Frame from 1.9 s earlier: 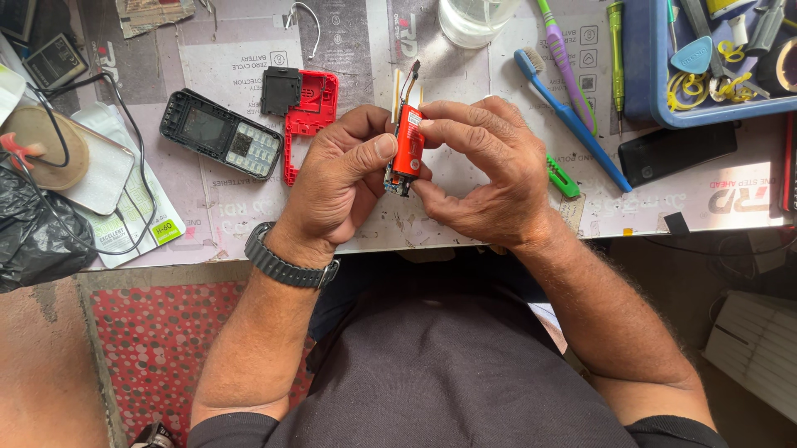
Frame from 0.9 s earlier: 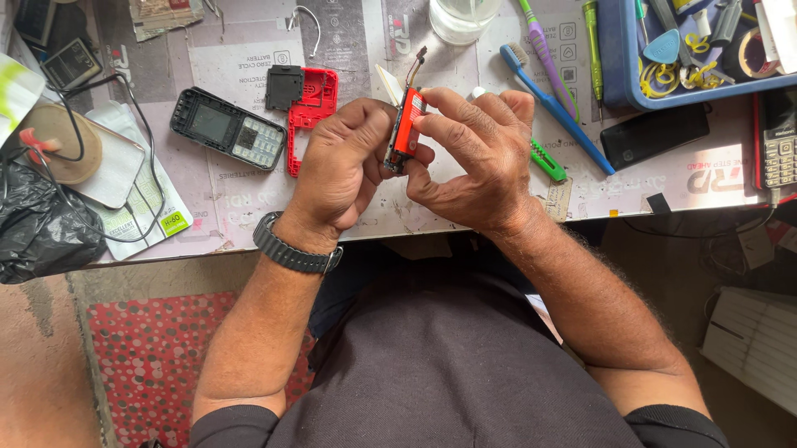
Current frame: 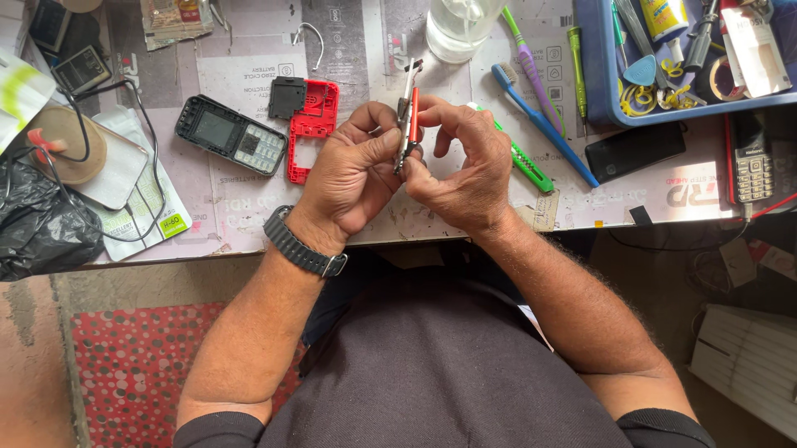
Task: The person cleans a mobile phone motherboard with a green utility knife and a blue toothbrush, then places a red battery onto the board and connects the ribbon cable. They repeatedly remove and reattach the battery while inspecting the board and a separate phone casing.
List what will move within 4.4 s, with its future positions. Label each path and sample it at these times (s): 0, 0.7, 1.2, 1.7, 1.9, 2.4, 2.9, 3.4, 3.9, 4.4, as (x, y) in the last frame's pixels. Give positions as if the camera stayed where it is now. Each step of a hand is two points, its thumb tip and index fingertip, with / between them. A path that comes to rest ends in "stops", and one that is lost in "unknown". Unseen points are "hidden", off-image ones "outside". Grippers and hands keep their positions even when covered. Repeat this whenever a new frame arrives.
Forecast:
left hand: (393, 130)/(390, 127) (394, 135)/(387, 133) (385, 136)/(378, 132) (398, 135)/(370, 129) (405, 140)/(377, 130) (409, 143)/(382, 135) (409, 141)/(380, 138) (412, 142)/(383, 135) stops
right hand: (414, 161)/(422, 121) (413, 168)/(422, 130) (420, 171)/(435, 122) (453, 142)/(435, 132) (438, 139)/(425, 130) (436, 143)/(430, 136) (437, 148)/(435, 140) (439, 142)/(438, 140) stops

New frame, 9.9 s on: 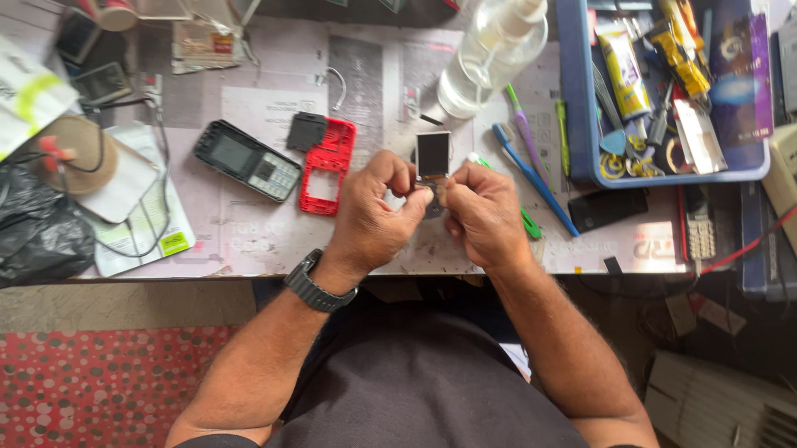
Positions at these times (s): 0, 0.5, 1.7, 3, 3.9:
right hand: (445, 186)/(449, 195) (446, 190)/(449, 195) (448, 199)/(446, 195) (444, 182)/(438, 187) (452, 202)/(443, 192)

